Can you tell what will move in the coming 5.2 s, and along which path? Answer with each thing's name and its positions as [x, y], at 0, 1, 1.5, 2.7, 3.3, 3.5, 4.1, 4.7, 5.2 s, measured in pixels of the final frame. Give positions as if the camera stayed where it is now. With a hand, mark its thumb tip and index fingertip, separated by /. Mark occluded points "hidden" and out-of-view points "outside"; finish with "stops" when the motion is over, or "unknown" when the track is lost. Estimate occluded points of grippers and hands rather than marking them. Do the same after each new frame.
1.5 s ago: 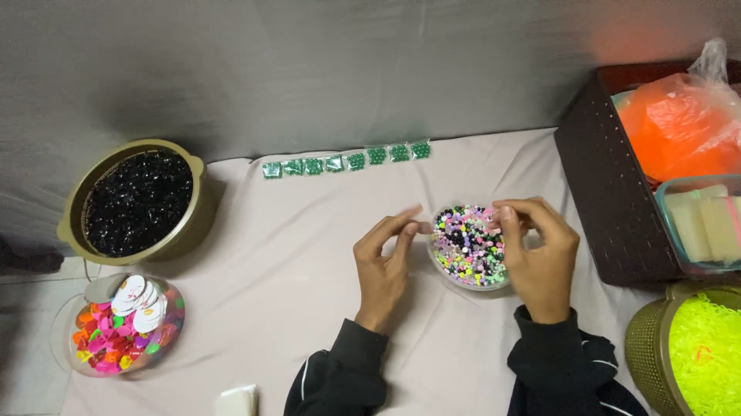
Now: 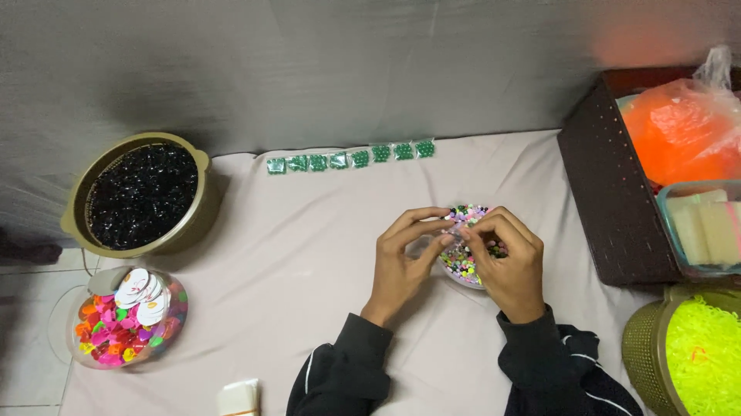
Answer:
left hand: [453, 238]/[455, 224] [441, 227]/[447, 225] [447, 230]/[451, 226] [454, 236]/[459, 227] stops
right hand: [462, 223]/[467, 238] [455, 234]/[459, 239] [500, 248]/[497, 238] [492, 225]/[484, 216] [501, 243]/[497, 235] [495, 248]/[493, 236] [502, 216]/[504, 209] [524, 226]/[517, 214] [511, 257]/[503, 237]

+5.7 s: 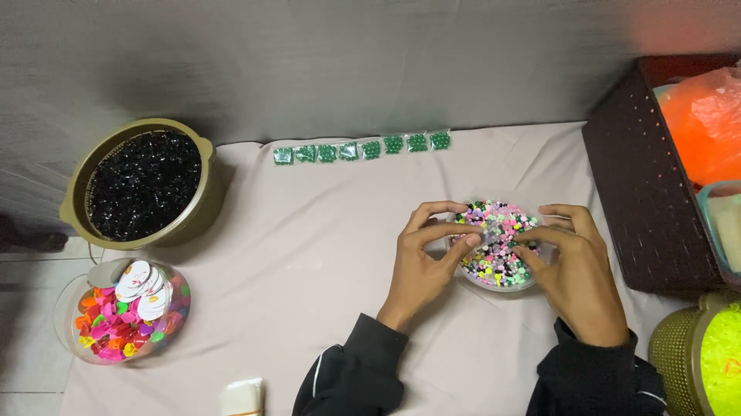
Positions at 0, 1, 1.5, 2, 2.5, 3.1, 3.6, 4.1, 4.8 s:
small clear plastic zip bag: [486, 235] [487, 236] [488, 238] [486, 236] [471, 231] [485, 240] [475, 234] [480, 236] [486, 239]
left hand: [476, 236]/[481, 228] [479, 237]/[482, 229] [477, 238]/[482, 230] [477, 236]/[482, 228] [463, 224]/[477, 225] [477, 239]/[485, 234] [466, 228]/[478, 227] [473, 234]/[481, 227] [479, 239]/[481, 232]
right hand: [517, 251]/[516, 237] [522, 253]/[517, 235] [518, 229]/[516, 221] [540, 245]/[529, 232] [510, 255]/[505, 246] [506, 234]/[505, 227] [524, 246]/[518, 235] [499, 251]/[495, 240] [535, 219]/[524, 217]

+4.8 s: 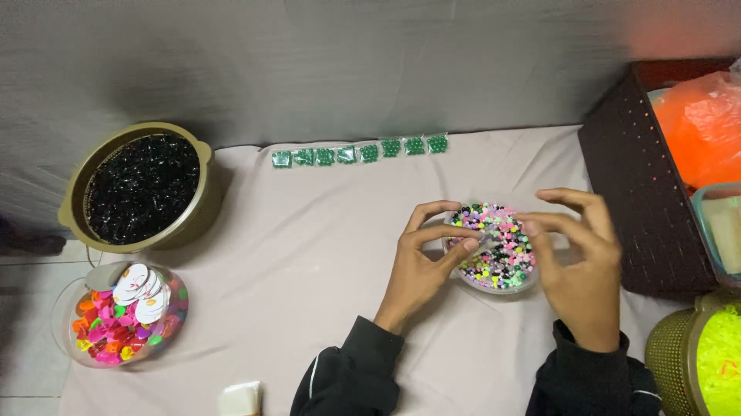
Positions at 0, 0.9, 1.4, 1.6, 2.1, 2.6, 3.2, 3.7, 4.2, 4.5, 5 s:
small clear plastic zip bag: [483, 240] [486, 241] [485, 240] [484, 240] [484, 240] [485, 240] [485, 241] [454, 236] stops
left hand: [476, 240]/[478, 234] [479, 243]/[482, 234] [476, 240]/[479, 233] [476, 239]/[481, 232] [479, 242]/[479, 232] [480, 244]/[481, 234] [478, 242]/[480, 234] [443, 223]/[463, 226] stops
right hand: [531, 221]/[520, 218] [520, 229]/[521, 220] [540, 220]/[531, 214] [522, 233]/[514, 216] [521, 231]/[521, 219] [521, 233]/[520, 226] [504, 237]/[502, 231] [529, 225]/[512, 212] [524, 243]/[524, 221] stops

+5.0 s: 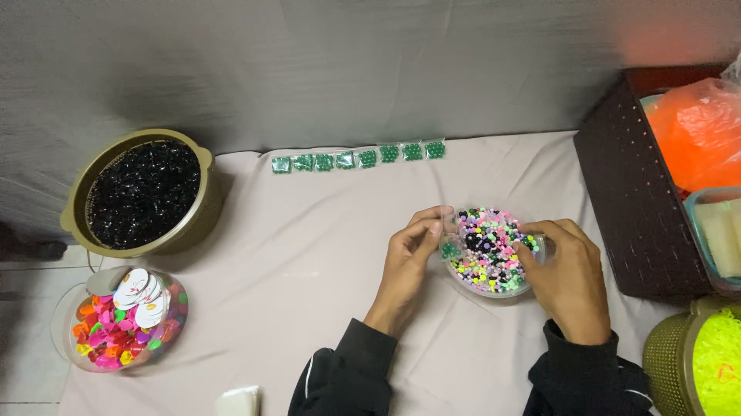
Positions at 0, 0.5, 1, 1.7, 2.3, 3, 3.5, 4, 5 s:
small clear plastic zip bag: [450, 242] [470, 239] [479, 242] stops
left hand: [439, 225]/[458, 230] [465, 236]/[469, 232] [470, 241]/[474, 233] [470, 241]/[473, 232] [472, 244]/[475, 235] [474, 243]/[475, 234] [473, 244]/[474, 235] [465, 236]/[474, 230] [468, 241]/[473, 233]
right hand: [521, 248]/[519, 230] [529, 251]/[521, 237] [526, 225]/[526, 219] [517, 240]/[510, 227] [499, 237]/[497, 224] [521, 240]/[517, 230] [499, 240]/[497, 228] [512, 264]/[503, 247] [510, 236]/[511, 228]

